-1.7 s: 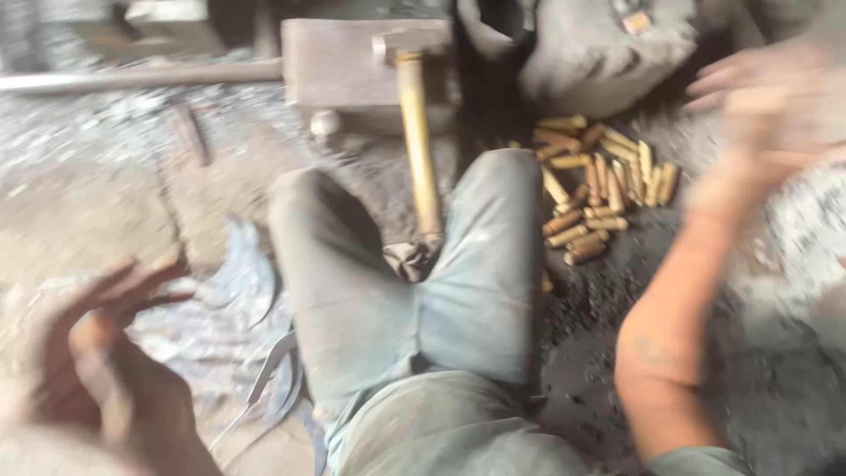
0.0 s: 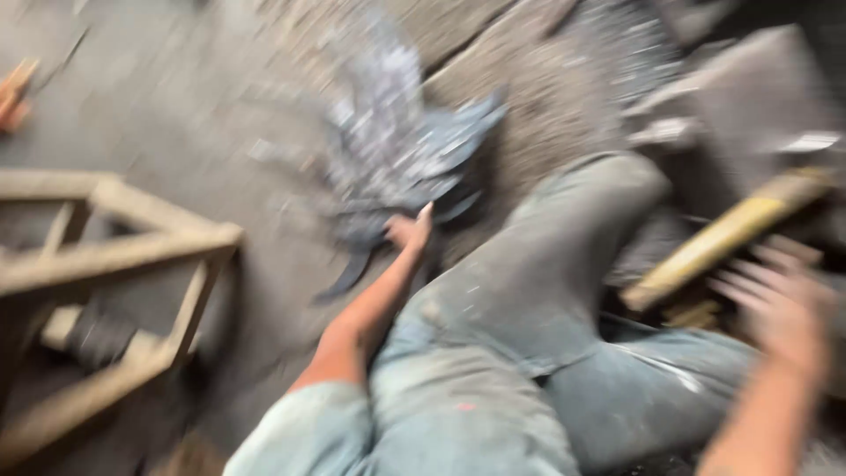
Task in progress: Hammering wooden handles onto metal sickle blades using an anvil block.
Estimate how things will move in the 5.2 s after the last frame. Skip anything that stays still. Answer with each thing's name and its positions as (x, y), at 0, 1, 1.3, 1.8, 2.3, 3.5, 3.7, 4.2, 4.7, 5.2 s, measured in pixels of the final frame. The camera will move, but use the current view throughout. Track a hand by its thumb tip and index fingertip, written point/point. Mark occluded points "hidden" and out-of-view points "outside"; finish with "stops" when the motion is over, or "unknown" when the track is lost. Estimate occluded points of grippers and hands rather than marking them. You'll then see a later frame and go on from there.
hammer with yellow wooden shaft: (747, 225) (780, 257) outside outside outside (764, 241) (768, 231) (825, 188) outside (844, 181)
curved metal sickle blade: hidden (706, 136) (749, 132) (762, 128) (751, 136) (750, 78) (678, 141) (633, 142) (626, 139) (590, 136)
left hand: (427, 207)/(385, 225) (692, 164)/(692, 183) (724, 152)/(720, 166) (733, 148)/(731, 162) (728, 155)/(721, 172) (733, 99)/(729, 93) (641, 163)/(634, 158) (606, 151)/(580, 149) (605, 147)/(578, 148) (553, 147)/(551, 141)
right hand: (773, 246)/(736, 253) (776, 238)/(777, 245) outside outside outside (731, 240)/(751, 244) (784, 214)/(757, 233) outside/(799, 197) outside/(841, 201) outside/(800, 201)

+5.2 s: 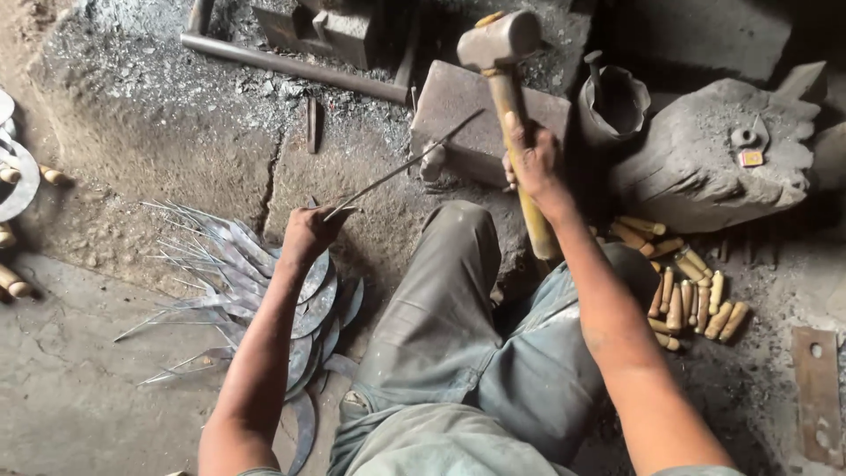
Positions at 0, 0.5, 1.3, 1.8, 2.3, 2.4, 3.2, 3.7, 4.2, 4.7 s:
hammer with yellow wooden shaft: (516, 126) (519, 161) (497, 138) (519, 161) (534, 172) (533, 163) (514, 125) (512, 110) (527, 129) (527, 127)
curved metal sickle blade: (370, 189) (323, 161) (380, 146) (367, 148) (460, 143) (465, 138) (468, 139) (466, 120) (441, 113) (436, 112)
left hand: (350, 214)/(348, 210) (317, 186)/(327, 192) (384, 164)/(383, 181) (372, 162)/(372, 180) (446, 157)/(458, 143) (439, 168)/(464, 140) (454, 156)/(467, 132) (443, 159)/(463, 124) (429, 133)/(431, 105) (424, 133)/(429, 109)
right hand: (512, 129)/(510, 150) (511, 136)/(514, 168) (493, 125)/(499, 157) (518, 140)/(518, 169) (523, 151)/(529, 179) (524, 145)/(528, 170) (514, 97)/(513, 125) (499, 93)/(509, 122) (512, 117)/(524, 138) (510, 114)/(524, 137)

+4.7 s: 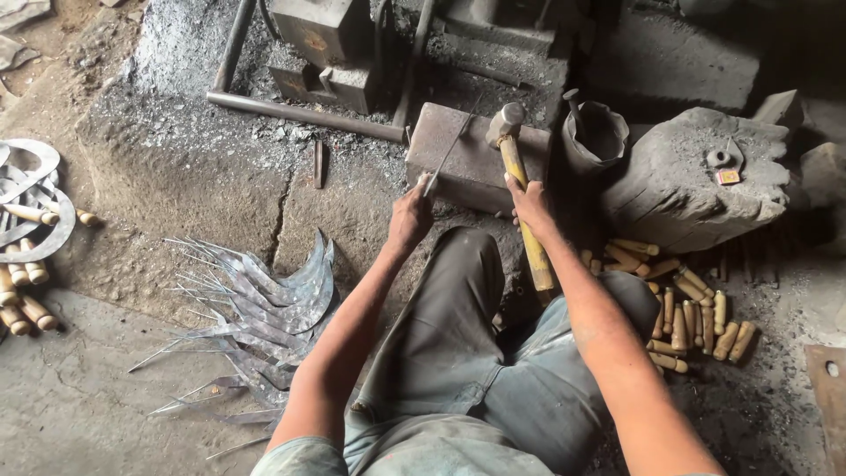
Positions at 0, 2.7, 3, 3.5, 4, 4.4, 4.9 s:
hammer with yellow wooden shaft: (521, 188) (525, 210) stops
curved metal sickle blade: (435, 176) (255, 274) (436, 318) (462, 336) (477, 345) (496, 374) (343, 328)
tan wooden handle: hidden (621, 322) (723, 295) (737, 260) (709, 249) (678, 237) (620, 340)
left hand: (424, 194)/(429, 173) (223, 330)/(267, 345) (392, 329)/(426, 354) (433, 345)/(451, 379) (456, 364)/(466, 377) (467, 399)/(468, 401) (307, 360)/(342, 375)
right hand: (505, 175)/(521, 195) (654, 320)/(649, 312) (793, 273)/(784, 275) (810, 239)/(795, 249) (800, 211)/(777, 235) (753, 200)/(738, 226) (627, 319)/(634, 324)

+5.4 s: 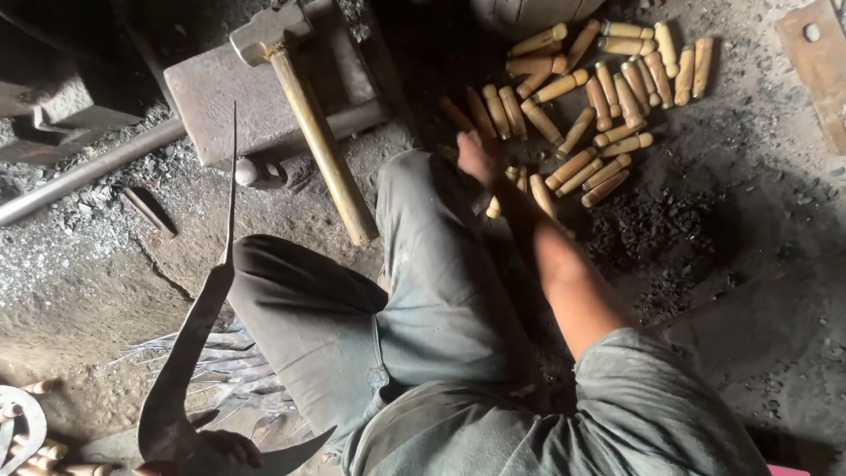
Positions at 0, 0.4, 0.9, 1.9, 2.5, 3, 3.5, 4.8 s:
hammer with yellow wooden shaft: (311, 119) (311, 119) (311, 119) (311, 119) (311, 119) (311, 119) (311, 119) (142, 247)
curved metal sickle blade: (172, 383) (178, 358) (304, 359) (333, 346) (295, 344) (151, 297) hidden hidden
pale wooden handle: hidden (486, 133) (593, 43) (419, 111) (299, 144) (169, 128) (180, 163) (199, 183)
left hand: (147, 457)/(231, 430) (137, 428)/(211, 378) (234, 440)/(299, 404) (275, 444)/(312, 424) (244, 427)/(299, 413) (171, 300)/(169, 287) (178, 194)/(117, 173) (219, 173)/(220, 195)
right hand: (463, 136)/(465, 134) (479, 133)/(494, 127) outside outside/(417, 27) (218, 39)/(245, 68) (95, 154)/(123, 146) (207, 171)/(204, 159) (97, 244)/(113, 226)

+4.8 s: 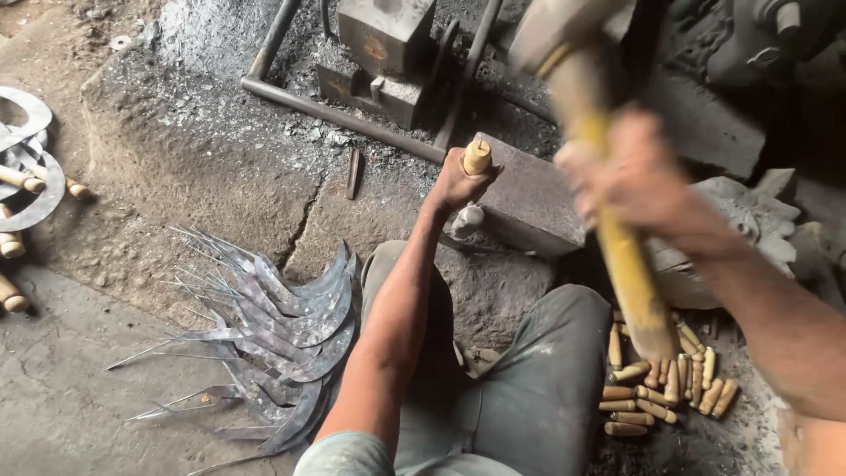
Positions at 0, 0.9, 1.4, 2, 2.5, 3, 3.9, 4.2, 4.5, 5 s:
hammer with yellow wooden shaft: (605, 178) (602, 180) (581, 231) (703, 437) (671, 433) (676, 399) (584, 439) (564, 448) (686, 454) (689, 471)
curved metal sickle blade: hidden hidden hidden (551, 345) (510, 292) (517, 293) (504, 329) stops
pale wooden handle: (476, 161) (467, 160) (466, 168) (550, 186) (517, 210) (528, 214) (518, 236) stops
short dark metal chisel: (354, 173) (354, 173) (354, 173) (354, 173) (354, 173) (354, 173) (341, 133) (351, 148) (449, 142) (543, 184)
left hand: (502, 168)/(485, 178) (498, 172)/(485, 179) (499, 172)/(485, 179) (511, 132)/(525, 134) (507, 196)/(502, 210) (517, 207)/(508, 223) (339, 147)/(329, 134) (352, 150)/(351, 152) (453, 158)/(446, 147) (542, 193)/(538, 183)
right hand: (571, 157)/(570, 155) (558, 167)/(567, 166) (543, 219)/(553, 220) (658, 417)/(684, 416) (626, 406)/(653, 406) (636, 377)/(657, 373) unknown

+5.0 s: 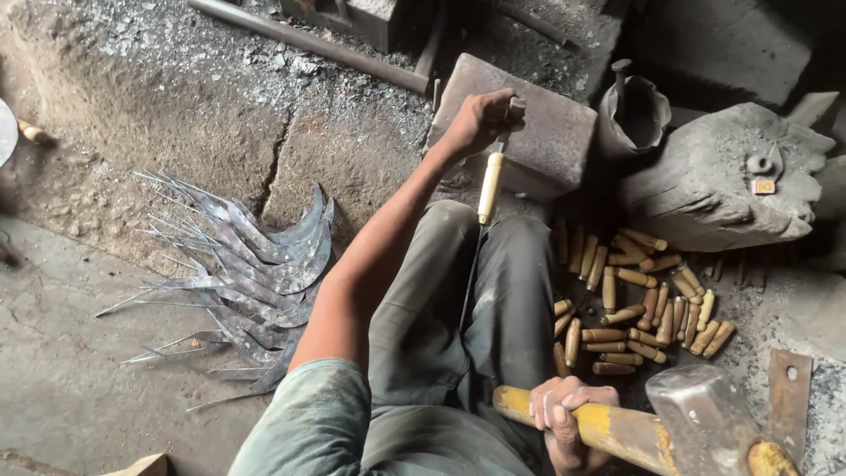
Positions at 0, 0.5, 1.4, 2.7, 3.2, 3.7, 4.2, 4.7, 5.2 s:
hammer with yellow wooden shaft: (632, 431) (718, 404) (606, 272) (504, 161) (578, 132) (535, 147) (845, 200) (575, 201) (580, 225)
curved metal sickle blade: (469, 288) (469, 288) (469, 288) (465, 246) hidden hidden hidden hidden hidden
pale wooden handle: (490, 188) (490, 188) (490, 188) (471, 144) (495, 140) (490, 128) (476, 132) (452, 124) (443, 126)
short dark metal chisel: (512, 116) (513, 120) hidden (327, 87) stops
left hand: (519, 127)/(515, 114) (519, 128)/(517, 119) (379, 52)/(383, 49) (468, 131)/(462, 140) (499, 131)/(481, 139) (499, 116)/(486, 132) (515, 120)/(500, 128) (498, 123)/(491, 120) (491, 110)/(482, 117)
right hand: (560, 409)/(574, 401) (654, 406)/(662, 377) (567, 281)/(573, 292) (504, 155)/(515, 161) (566, 148)/(547, 167) (541, 132)/(532, 148) outside (539, 187)/(552, 205) (548, 180)/(556, 202)

